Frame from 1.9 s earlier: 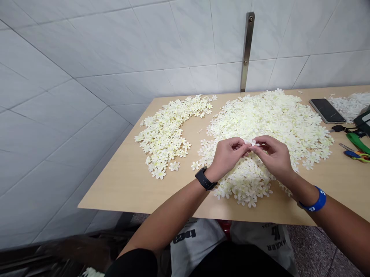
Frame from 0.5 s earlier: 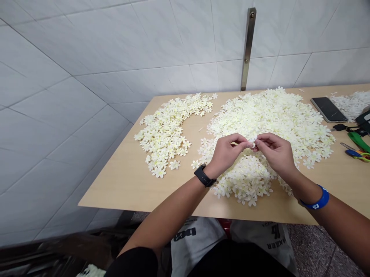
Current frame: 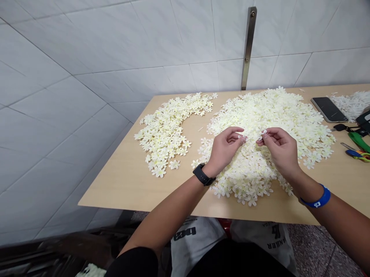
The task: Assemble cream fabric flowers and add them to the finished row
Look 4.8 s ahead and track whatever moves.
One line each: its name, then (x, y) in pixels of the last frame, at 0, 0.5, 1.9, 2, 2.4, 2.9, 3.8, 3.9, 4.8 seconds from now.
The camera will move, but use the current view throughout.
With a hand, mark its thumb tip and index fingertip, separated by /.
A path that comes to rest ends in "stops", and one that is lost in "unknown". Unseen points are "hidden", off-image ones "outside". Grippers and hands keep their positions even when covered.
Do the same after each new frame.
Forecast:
cream fabric flower: (242, 137) (254, 140) (247, 138) (245, 137) (250, 141) (251, 143) (253, 142) (251, 139) hidden
left hand: (246, 139)/(244, 133) (253, 143)/(254, 140) (246, 138)/(245, 139) (244, 138)/(246, 137) (247, 138)/(246, 141) (250, 141)/(249, 143) (249, 142)/(250, 145) (247, 140)/(249, 141) (181, 120)/(177, 112)
right hand: (261, 134)/(264, 134) (253, 142)/(256, 142) (255, 139)/(258, 139) (255, 139)/(258, 139) (254, 139)/(258, 140) (251, 143)/(254, 143) (253, 141)/(256, 141) (256, 138)/(259, 138) (263, 136)/(256, 130)

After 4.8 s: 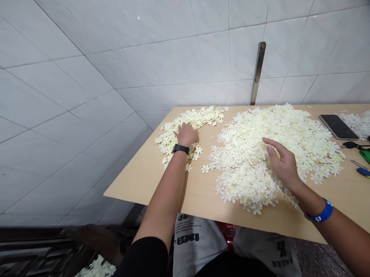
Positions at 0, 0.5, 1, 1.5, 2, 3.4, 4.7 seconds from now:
cream fabric flower: hidden hidden (188, 126) (192, 121) (243, 145) (252, 153) (254, 156)
left hand: (195, 129)/(192, 121) (190, 130)/(191, 129) (186, 124)/(189, 124) (193, 121)/(194, 117) (249, 151)/(244, 142) (251, 155)/(254, 150) (256, 160)/(256, 159)
right hand: (268, 146)/(263, 141) (265, 148)/(259, 148) (267, 149)/(260, 152) (267, 149)/(261, 152) (264, 151)/(258, 154) (253, 157)/(250, 153) (256, 157)/(258, 160)

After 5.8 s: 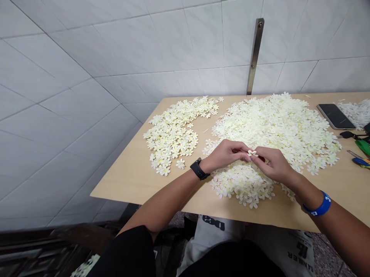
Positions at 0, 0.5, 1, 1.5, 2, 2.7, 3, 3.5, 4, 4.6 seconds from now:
left hand: (253, 158)/(251, 157) (252, 157)/(254, 155) (249, 152)/(256, 152) (255, 161)/(252, 157) (253, 159)/(247, 161) (256, 158)/(250, 159) (249, 151)/(254, 152) (250, 150)/(254, 154) (251, 151)/(252, 155) (254, 155)/(250, 156)
right hand: (252, 157)/(261, 166) (255, 156)/(261, 165) (255, 153)/(255, 157) (254, 156)/(258, 162) (253, 158)/(260, 166) (253, 155)/(255, 162) (254, 151)/(253, 154) (254, 151)/(258, 160) stops

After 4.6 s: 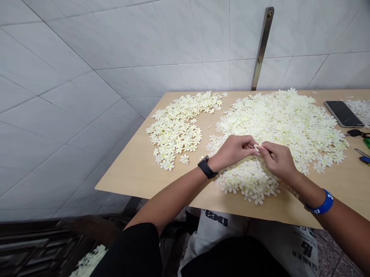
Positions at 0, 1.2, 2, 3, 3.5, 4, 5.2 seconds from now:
left hand: (260, 151)/(256, 152) (253, 152)/(252, 160) (261, 157)/(246, 161) (252, 156)/(250, 161) (256, 156)/(250, 164) (257, 153)/(256, 162) (260, 150)/(255, 161)

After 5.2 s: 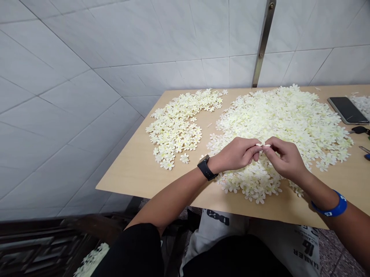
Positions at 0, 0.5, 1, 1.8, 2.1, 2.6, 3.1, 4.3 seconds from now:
cream fabric flower: (263, 146) (260, 147) (260, 147) (258, 153) (255, 154) (259, 149) (262, 142) (258, 153)
left hand: (262, 148)/(256, 160) (263, 151)/(256, 157) (253, 150)/(254, 158) (260, 155)/(254, 162) (260, 161)/(257, 162) (258, 152)/(253, 158) (259, 143)/(259, 150) (265, 156)/(251, 164)
right hand: (262, 148)/(265, 154) (263, 150)/(258, 150) (263, 148)/(262, 149) (259, 154)/(258, 157) (259, 154)/(258, 158) (260, 152)/(260, 154) (264, 146)/(265, 145) (262, 153)/(265, 161)

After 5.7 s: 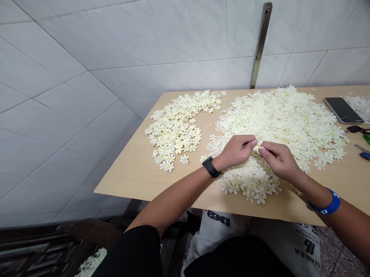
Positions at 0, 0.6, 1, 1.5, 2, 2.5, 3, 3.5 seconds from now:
cream fabric flower: (258, 147) (265, 145) (262, 147) (266, 146) (254, 136) (261, 138) stops
left hand: (260, 142)/(246, 150) (266, 138)/(253, 150) (264, 141)/(254, 152) (265, 139)/(255, 151) (256, 133)/(247, 145) (256, 138)/(260, 136) (258, 139)/(260, 141) (257, 138)/(258, 142)
right hand: (260, 147)/(269, 159) (264, 144)/(273, 157) (263, 146)/(273, 159) (265, 145)/(275, 158) (266, 139)/(266, 140) (262, 141)/(262, 140) stops

